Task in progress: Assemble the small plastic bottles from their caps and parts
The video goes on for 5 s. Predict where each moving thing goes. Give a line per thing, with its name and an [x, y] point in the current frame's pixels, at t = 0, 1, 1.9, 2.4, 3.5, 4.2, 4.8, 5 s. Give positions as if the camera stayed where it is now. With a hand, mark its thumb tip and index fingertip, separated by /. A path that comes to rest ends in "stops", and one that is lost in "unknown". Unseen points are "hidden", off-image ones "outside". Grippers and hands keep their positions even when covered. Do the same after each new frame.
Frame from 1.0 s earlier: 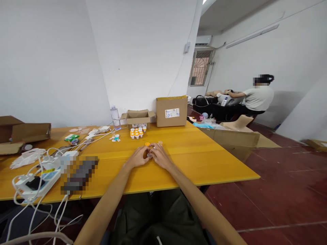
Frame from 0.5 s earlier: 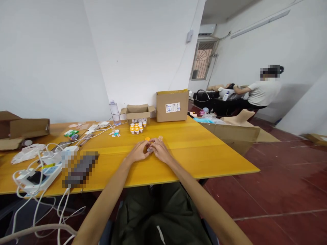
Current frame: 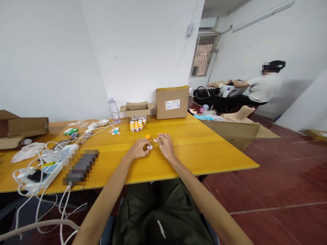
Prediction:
small round white plastic cap: [150, 147] [150, 147] [150, 147] [149, 146] [149, 146] [150, 146] [149, 145] [145, 138]
left hand: [149, 149]/[150, 149] [150, 146]/[149, 148] [149, 146]/[149, 148] [149, 148]/[150, 147] [135, 139]/[140, 138] [147, 145]/[149, 145] [149, 144]/[150, 144] [146, 137]/[146, 138]

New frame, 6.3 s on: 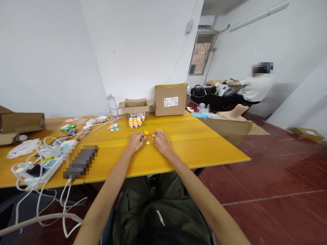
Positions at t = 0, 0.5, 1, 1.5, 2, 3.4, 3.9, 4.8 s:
left hand: [144, 138]/[145, 140] [142, 133]/[143, 135] [145, 133]/[146, 136] [149, 135]/[148, 138] [149, 141]/[149, 140] [149, 144]/[150, 141] [149, 144]/[150, 142] [146, 142]/[148, 144]

